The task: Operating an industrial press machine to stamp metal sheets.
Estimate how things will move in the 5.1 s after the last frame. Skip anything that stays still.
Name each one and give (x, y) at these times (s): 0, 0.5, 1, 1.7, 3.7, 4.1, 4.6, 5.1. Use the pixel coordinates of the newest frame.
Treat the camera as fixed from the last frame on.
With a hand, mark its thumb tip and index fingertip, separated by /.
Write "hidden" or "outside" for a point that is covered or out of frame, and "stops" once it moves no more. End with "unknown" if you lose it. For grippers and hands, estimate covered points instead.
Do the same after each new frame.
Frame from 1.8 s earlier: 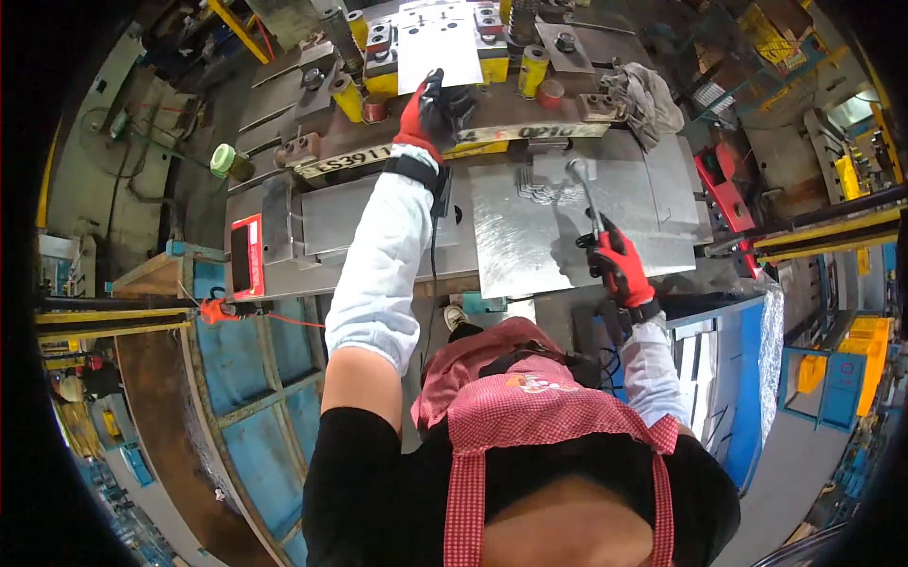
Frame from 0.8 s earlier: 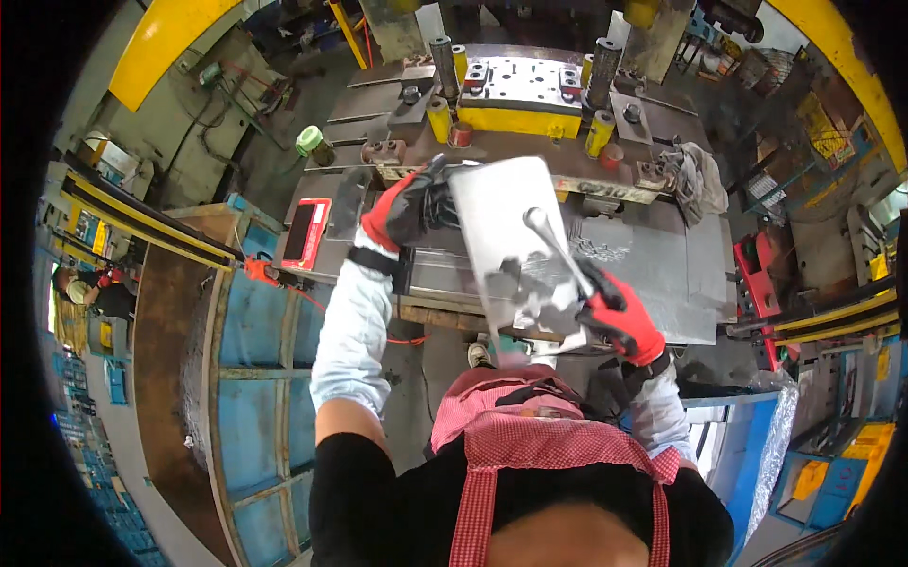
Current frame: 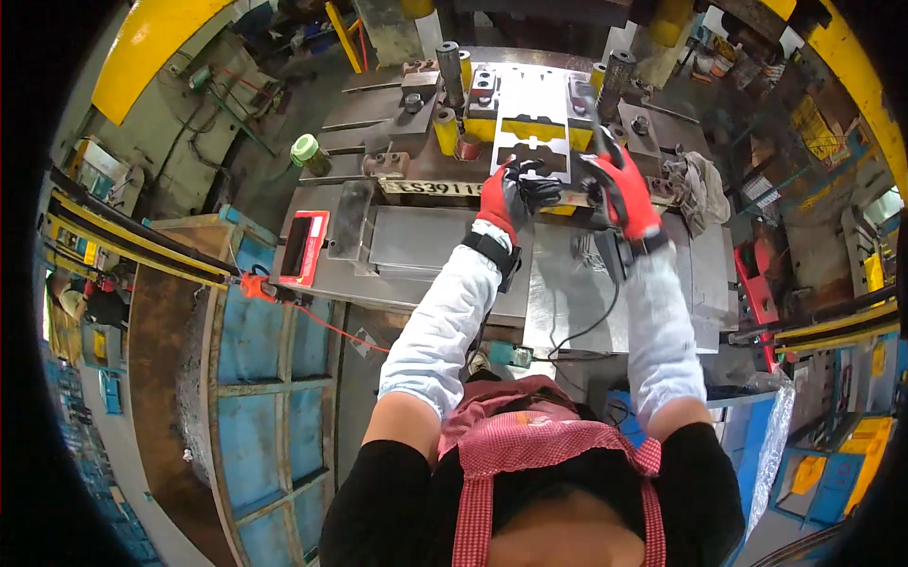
metal pickup tool with red handle: (597, 142) (673, 302) (668, 300) (669, 300) (656, 276) (645, 301) (640, 283) (532, 250)
rectangular metal sheet: (532, 122) (532, 122) (531, 119) (529, 118) (530, 129) (490, 237) (179, 368) hidden
small stamped metal piece: hidden hidden hidden hidden (626, 226) (622, 232) (617, 240) (612, 247)
left hand: (510, 158)/(542, 163) (506, 154)/(533, 158) (500, 151)/(524, 155) (499, 149)/(527, 154) (504, 181)/(526, 178) (456, 315)/(462, 299) (197, 407)/(202, 398) (452, 337)/(464, 327)
right hand: (595, 163)/(596, 146) (653, 313)/(651, 317) (655, 311)/(653, 315) (654, 310)/(655, 316) (649, 297)/(648, 275) (639, 300)/(636, 297) (639, 281)/(636, 277) (543, 277)/(541, 256)

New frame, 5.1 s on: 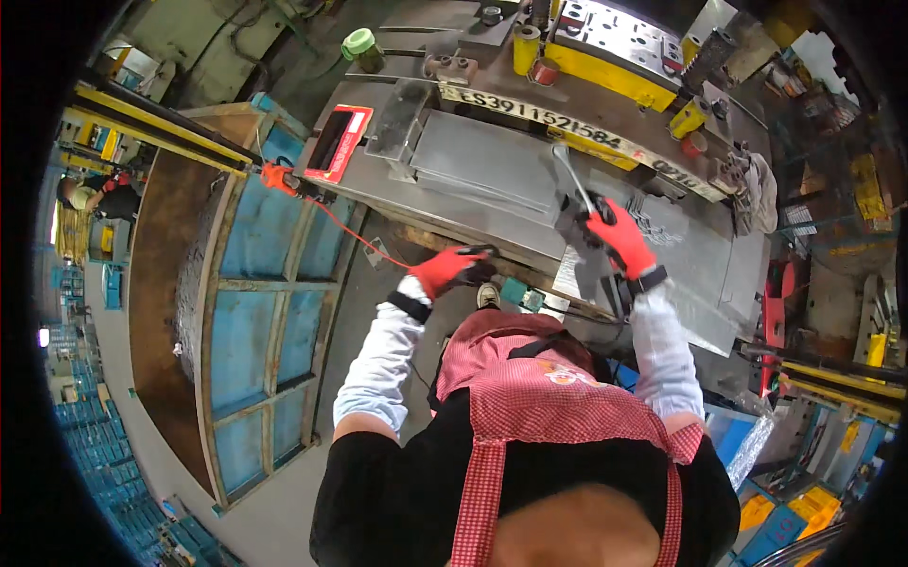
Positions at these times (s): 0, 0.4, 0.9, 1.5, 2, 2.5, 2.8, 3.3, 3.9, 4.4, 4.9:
metal pickup tool with red handle: (585, 194) (586, 171) (633, 276) (661, 170) (665, 171) (706, 285) (699, 288) stops
rectangular metal sheet: (487, 163) (490, 152) (543, 170) (620, 63) (625, 67) (617, 65) stops
left hand: (481, 263)/(495, 255) (474, 190)/(496, 175) (516, 221)/(529, 204) (577, 70)/(588, 76) (588, 95)/(603, 101) (582, 85)/(598, 88) (582, 84)/(594, 83) (579, 83)/(589, 77) (580, 83)/(592, 84) (574, 88)/(590, 87) (583, 85)/(596, 86)
right hand: (591, 224)/(592, 203) (596, 210)/(596, 180) (638, 330)/(633, 286) (661, 208)/(652, 197) (663, 210)/(656, 197) (689, 297)/(691, 289) (682, 301)/(680, 299) (680, 301)/(680, 297) (682, 302)/(680, 298) (682, 301)/(683, 297) (677, 306)/(691, 291)

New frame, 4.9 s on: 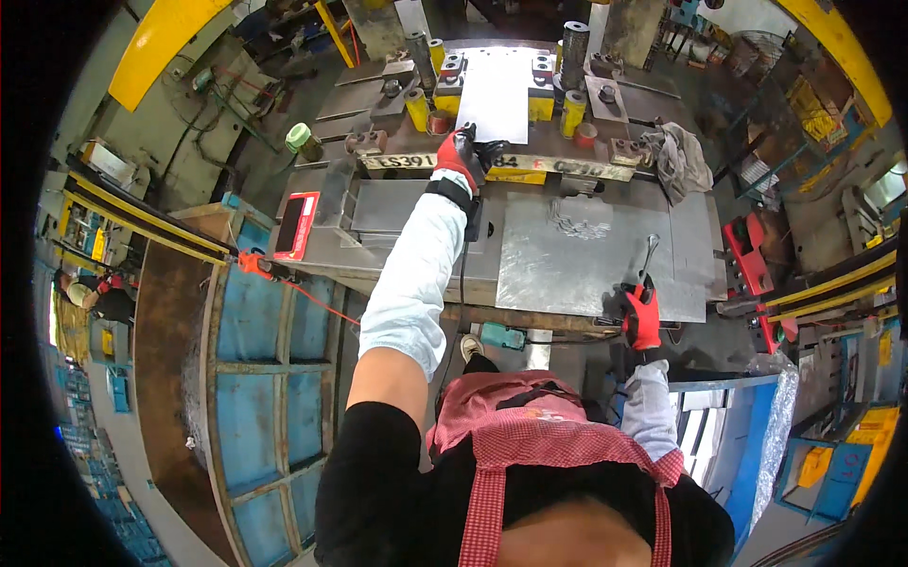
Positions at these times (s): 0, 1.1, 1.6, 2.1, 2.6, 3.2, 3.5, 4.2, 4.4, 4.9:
metal pickup tool with red handle: (645, 266) (611, 246) (636, 256) (644, 260) (644, 260) (643, 261) (643, 259) (617, 199) (540, 95) (599, 159)
rectangular metal sheet: (495, 94) (496, 93) (496, 74) stops
left hand: (469, 122)/(483, 120) (475, 125)/(493, 127) (469, 102)/(488, 106) (445, 288)/(437, 266) (443, 288)/(438, 265) (443, 288)/(438, 264) (442, 288)/(438, 264) (446, 288)/(439, 268) (451, 266)/(446, 255) (482, 141)/(496, 139)
right hand: (626, 289)/(639, 272) (611, 267)/(613, 251) (620, 282)/(622, 268) (630, 279)/(632, 263) (630, 277)/(630, 270) (628, 277)/(629, 271) (627, 277)/(627, 274) (605, 236)/(612, 209) (549, 122)/(544, 113) (591, 186)/(595, 160)

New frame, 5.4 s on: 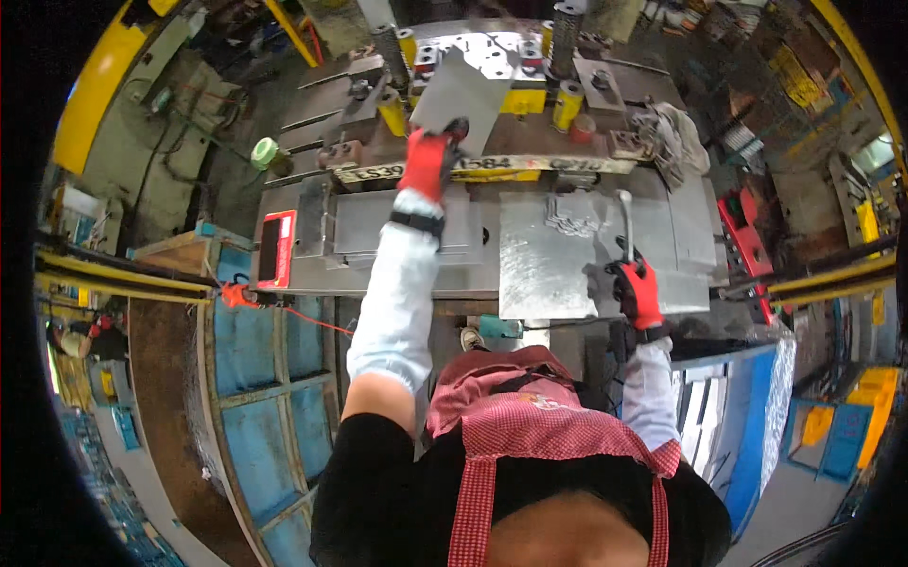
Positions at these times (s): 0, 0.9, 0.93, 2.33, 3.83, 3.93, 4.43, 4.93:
metal pickup tool with red handle: (629, 235) (533, 97) (528, 93) (515, 106) (645, 252) stops
rectangular metal sheet: (461, 102) (495, 97) (490, 95) (477, 91) stops
left hand: (452, 123)/(453, 116) (426, 152)/(464, 150) (438, 149)/(476, 150) (457, 136)/(487, 135) (451, 131)/(478, 129) (451, 131)/(478, 128) (453, 130)/(483, 130) (464, 131)/(479, 123)
right hand: (620, 265)/(623, 244) (554, 134)/(539, 120) (543, 125)/(528, 112) (527, 124)/(523, 120) (638, 263)/(631, 262) (639, 263)/(631, 263) (637, 264)/(634, 254) (636, 265)/(634, 251)

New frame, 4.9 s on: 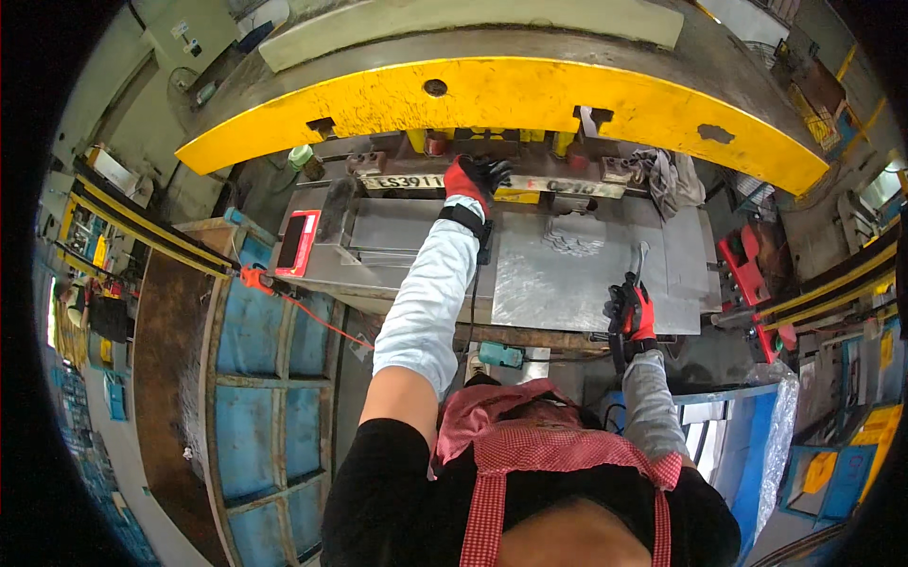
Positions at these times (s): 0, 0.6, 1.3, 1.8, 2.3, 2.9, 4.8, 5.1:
metal pickup tool with red handle: (638, 275) (642, 275) (567, 139) (631, 277) (610, 263) (491, 220) (562, 194) (634, 265)
rectangular metal sheet: (488, 116) (487, 116) (475, 150) (416, 300) (168, 391) hidden hidden hidden
rectangular metal sheet: (402, 224) (402, 224) (402, 224) (402, 224) (402, 224) (402, 224) (487, 118) (489, 117)
small stamped metal piece: hidden hidden (524, 100) hidden hidden hidden hidden (578, 229)
left hand: (474, 153)/(489, 148) (466, 147)/(492, 157) (453, 214)/(459, 206) (374, 363)/(379, 357) (203, 382)/(213, 376) (436, 283)/(455, 283) (466, 150)/(485, 149) (465, 149)/(481, 146)
right hand: (627, 288)/(628, 276) (626, 290)/(630, 275) (578, 176)/(571, 161) (626, 288)/(622, 276) (603, 274)/(599, 260) (497, 235)/(499, 232) (564, 224)/(559, 216) (620, 279)/(619, 275)

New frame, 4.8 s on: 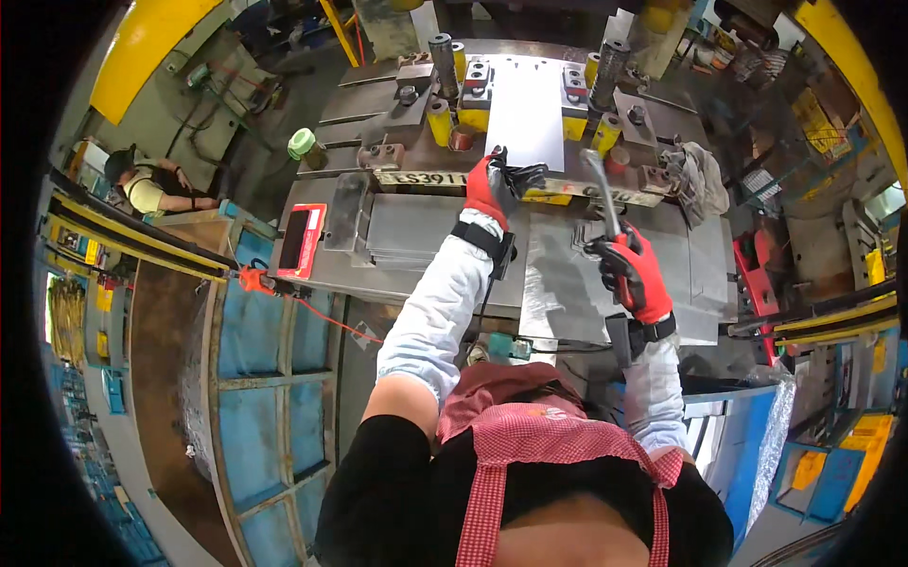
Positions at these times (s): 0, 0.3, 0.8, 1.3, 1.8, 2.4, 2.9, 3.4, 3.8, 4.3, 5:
metal pickup tool with red handle: (610, 210) (663, 276) (662, 281) (661, 280) (664, 280) (661, 280) (647, 230) (580, 103) (632, 278) (658, 283) (658, 284)
rectangular metal sheet: (525, 113) (525, 112) (521, 110) (520, 109) (522, 123) (520, 108) (525, 109) (527, 125) (526, 109) (525, 90) (519, 87)
left hand: (500, 148)/(519, 147) (497, 146)/(514, 142) (491, 144)/(503, 135) (492, 143)/(504, 135) (526, 154)/(515, 148) (492, 143)/(505, 133) (497, 145)/(515, 142) (496, 153)/(512, 149) (495, 142)/(514, 139) (497, 115)/(517, 112) (446, 305)/(439, 283)
right hand: (611, 244)/(605, 233) (649, 290)/(646, 285) (648, 294)/(647, 290) (647, 294)/(648, 285) (649, 293)/(649, 286) (648, 292)/(646, 290) (639, 257)/(641, 229) (581, 138)/(574, 125) (631, 300)/(631, 283) (644, 307)/(641, 296) (648, 298)/(644, 294)

